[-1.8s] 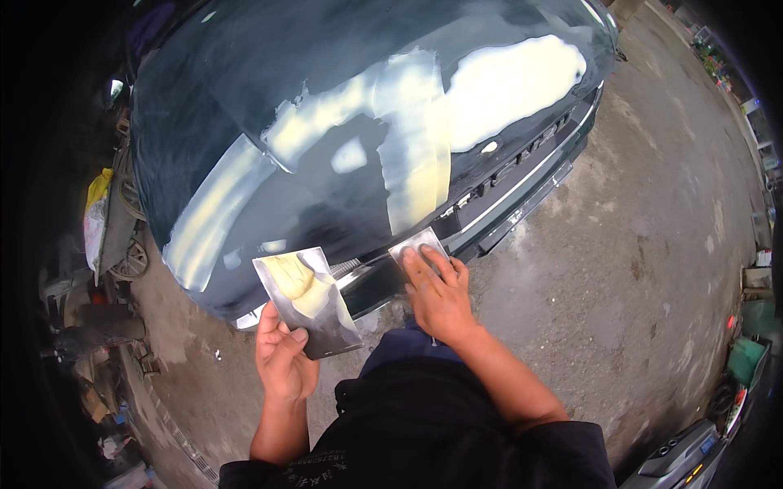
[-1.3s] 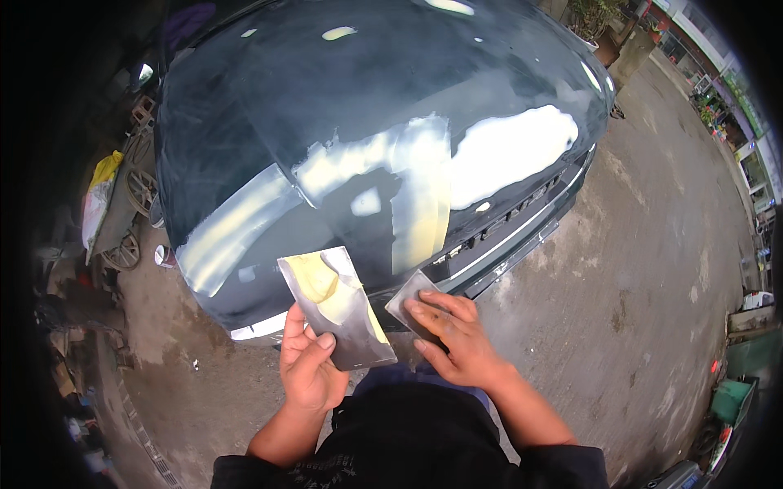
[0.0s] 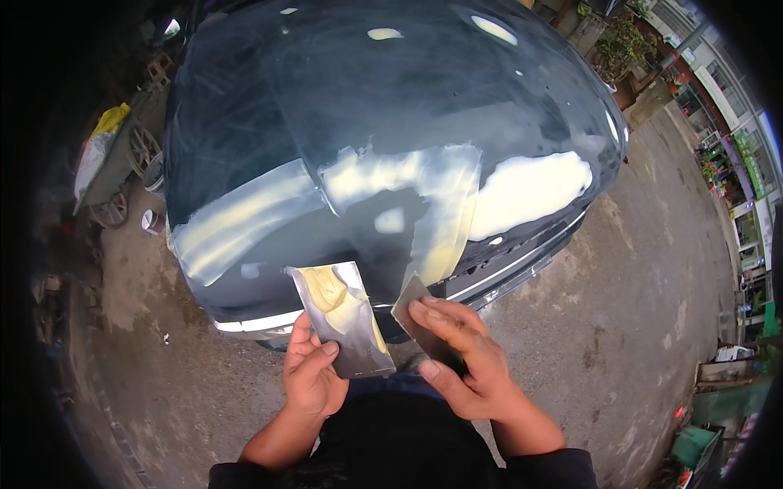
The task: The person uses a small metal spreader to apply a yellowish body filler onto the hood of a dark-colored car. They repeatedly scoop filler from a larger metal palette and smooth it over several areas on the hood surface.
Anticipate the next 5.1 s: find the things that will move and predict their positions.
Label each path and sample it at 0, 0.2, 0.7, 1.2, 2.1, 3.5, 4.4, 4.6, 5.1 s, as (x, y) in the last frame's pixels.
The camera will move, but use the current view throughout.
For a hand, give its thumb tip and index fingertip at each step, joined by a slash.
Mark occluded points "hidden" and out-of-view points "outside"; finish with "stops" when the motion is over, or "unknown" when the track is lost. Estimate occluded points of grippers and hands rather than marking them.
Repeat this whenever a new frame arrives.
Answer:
large metal palette with yellow filler: (343, 319) (354, 304) (413, 305) (434, 281) (392, 324) (362, 320) (388, 307) (353, 296) (319, 314)
small metal spreader: (426, 322) (434, 333) (485, 321) (474, 297) (485, 155) (458, 281) (448, 348) (439, 303) (479, 146)
left hand: (331, 351)/(320, 298) (347, 340)/(329, 281) (409, 347)/(382, 292) (419, 333)/(404, 279) (371, 349)/(373, 306) (348, 349)/(344, 298) (382, 342)/(370, 286) (343, 330)/(328, 275) (309, 346)/(296, 291)
right hand: (422, 364)/(416, 313) (434, 364)/(432, 326) (486, 363)/(467, 344) (476, 344)/(458, 326) (498, 172)/(482, 147) (448, 307)/(445, 281) (435, 388)/(450, 356) (444, 337)/(436, 302) (489, 167)/(480, 135)

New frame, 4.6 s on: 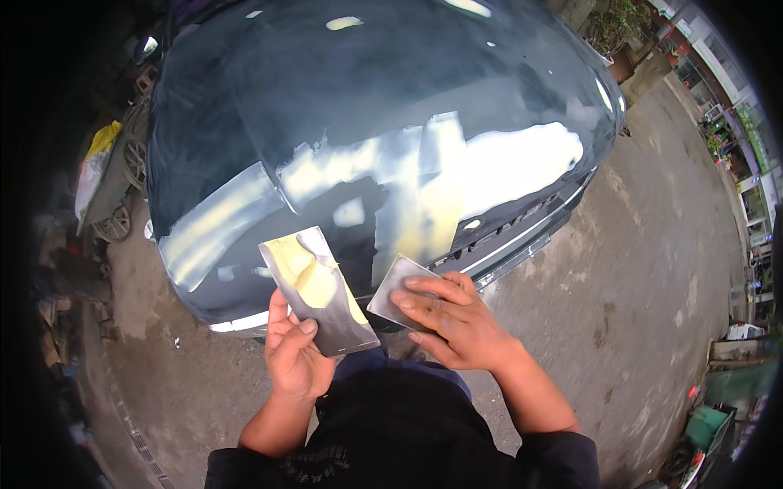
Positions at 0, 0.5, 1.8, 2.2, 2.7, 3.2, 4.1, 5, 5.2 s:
large metal palette with yellow filler: (318, 292) (289, 312) (314, 316) (356, 308) (432, 325) (460, 296) (504, 329) (492, 267) (447, 294)
small metal spreader: (407, 295) (447, 124) (426, 302) (427, 342) (478, 383) (509, 358) (590, 355) (558, 266) (553, 194)
left hand: (309, 327)/(294, 272) (280, 344)/(267, 290) (307, 345)/(296, 293) (348, 342)/(334, 285) (413, 348)/(418, 292) (451, 342)/(429, 270) (496, 332)/(509, 302) (466, 301)/(464, 259) (419, 314)/(421, 277)
right hand: (418, 329)/(400, 295) (458, 145)/(448, 112) (417, 330)/(418, 302) (425, 374)/(424, 343) (498, 376)/(491, 317) (528, 360)/(548, 307) (583, 367)/(621, 340) (562, 301)/(560, 255) (559, 226)/(551, 173)

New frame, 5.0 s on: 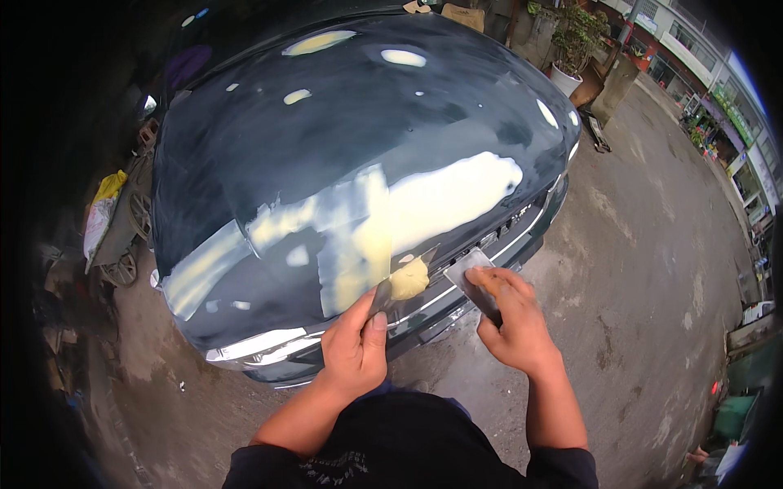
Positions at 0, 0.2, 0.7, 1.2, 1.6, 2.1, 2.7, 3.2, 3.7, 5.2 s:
large metal palette with yellow filler: (399, 287) (373, 316) (360, 344) (362, 344) (352, 344) (336, 344) (320, 340) (328, 316) (292, 321) (302, 334)
small metal spreader: (477, 282) (468, 218) (404, 169) (400, 206) (401, 242) (407, 275) (411, 296) (383, 340) (410, 161) (398, 307)
left hand: (379, 318)/(372, 282) (350, 334)/(352, 303) (342, 358)/(347, 336) (341, 356)/(347, 334) (335, 357)/(339, 332) (320, 358)/(321, 328) (307, 357)/(305, 325) (319, 336)/(312, 299) (284, 341)/(274, 305) (293, 353)/(284, 318)
right hand: (491, 316)/(474, 271) (480, 246)/(463, 199) (422, 180)/(401, 158) (418, 228)/(393, 196) (418, 272)/(394, 233) (415, 303)/(397, 272) (415, 322)/(401, 297) (386, 371)/(368, 332) (422, 182)/(409, 148) (401, 335)/(390, 306)

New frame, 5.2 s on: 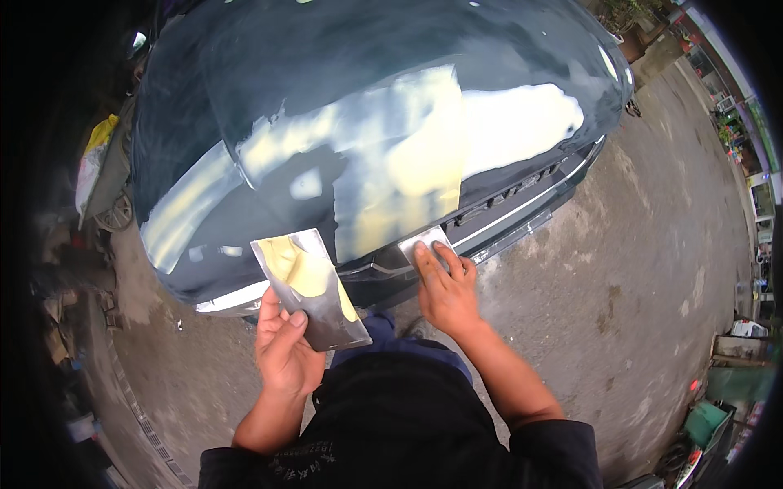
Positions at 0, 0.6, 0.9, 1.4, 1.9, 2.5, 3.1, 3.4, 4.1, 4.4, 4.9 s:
large metal palette with yellow filler: (311, 291) (351, 278) (368, 280) (418, 272) (390, 287) (403, 293) (381, 288) (368, 286) (357, 284) (383, 272) (326, 261)
small metal spreader: (427, 252) (465, 290) (450, 301) (454, 289) (516, 109) (469, 88) (468, 153) (469, 187) (465, 233) (453, 306) (489, 144)
left hand: (300, 318)/(287, 270) (346, 311)/(321, 259) (361, 312)/(335, 261) (395, 320)/(382, 265) (370, 316)/(366, 269) (381, 318)/(384, 280) (361, 314)/(361, 269) (351, 314)/(349, 268) (341, 310)/(337, 260) (367, 300)/(357, 249) (318, 296)/(302, 236)
right hand: (427, 284)/(419, 251) (458, 332)/(445, 283) (466, 338)/(429, 311) (472, 336)/(438, 305) (534, 138)/(511, 93) (494, 107)/(463, 77) (486, 192)/(460, 141) (476, 226)/(457, 179) (467, 262)/(456, 232) (445, 347)/(454, 297) (492, 186)/(478, 132)

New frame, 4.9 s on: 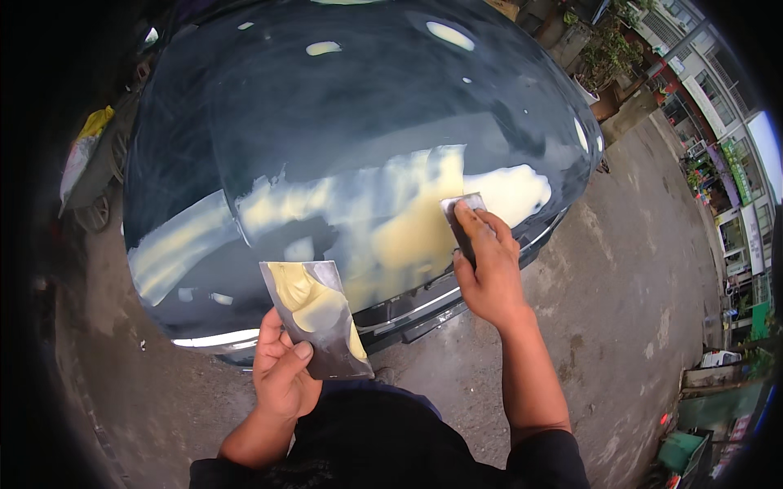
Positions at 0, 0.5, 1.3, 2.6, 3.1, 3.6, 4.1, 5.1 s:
large metal palette with yellow filler: (316, 320) (314, 327) (313, 334) (346, 335) (379, 316) (417, 267) (408, 307) (407, 339)
small metal spreader: (465, 224) (442, 169) (428, 286) (409, 389) (442, 334) (449, 280) (519, 189) (478, 133)
left hand: (307, 351)/(294, 295) (302, 351)/(294, 303) (301, 358)/(292, 307) (335, 360)/(323, 307) (370, 350)/(356, 299) (397, 308)/(394, 255) (392, 335)/(386, 288) (390, 363)/(388, 323)
right hand: (464, 261)/(457, 213) (455, 197)/(438, 159) (423, 315)/(415, 285) (407, 413)/(415, 369) (444, 380)/(427, 353) (462, 335)/(438, 297) (531, 218)/(517, 174) (497, 150)/(475, 123)

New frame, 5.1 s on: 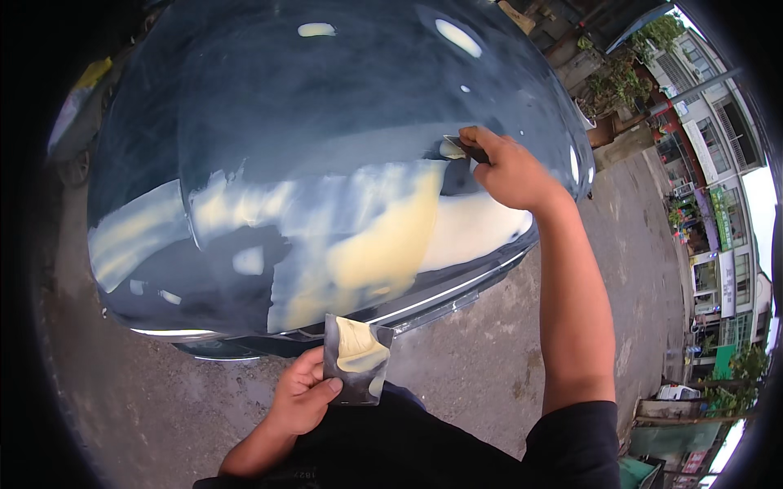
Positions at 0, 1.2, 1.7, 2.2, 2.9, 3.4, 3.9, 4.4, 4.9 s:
large metal palette with yellow filler: (356, 361) (345, 351) (314, 340) (328, 336) (325, 331) (304, 338) (307, 337) (309, 340) (335, 335)
small metal spreader: (465, 149) (439, 251) (420, 289) (422, 314) (484, 196) (441, 176) (424, 261) (404, 309) (399, 365)
left hand: (337, 383)/(338, 342) (330, 376)/(329, 331) (305, 367)/(295, 316) (318, 361)/(306, 310) (312, 366)/(298, 301) (292, 368)/(281, 312) (295, 366)/(283, 308) (297, 369)/(286, 311) (327, 367)/(311, 309)
right hand: (483, 172)/(464, 137) (445, 285)/(434, 240) (417, 319)/(411, 289) (412, 344)/(415, 316) (478, 228)/(478, 181) (454, 204)/(437, 163) (424, 295)/(415, 254) (399, 329)/(393, 308) (397, 393)/(401, 356)

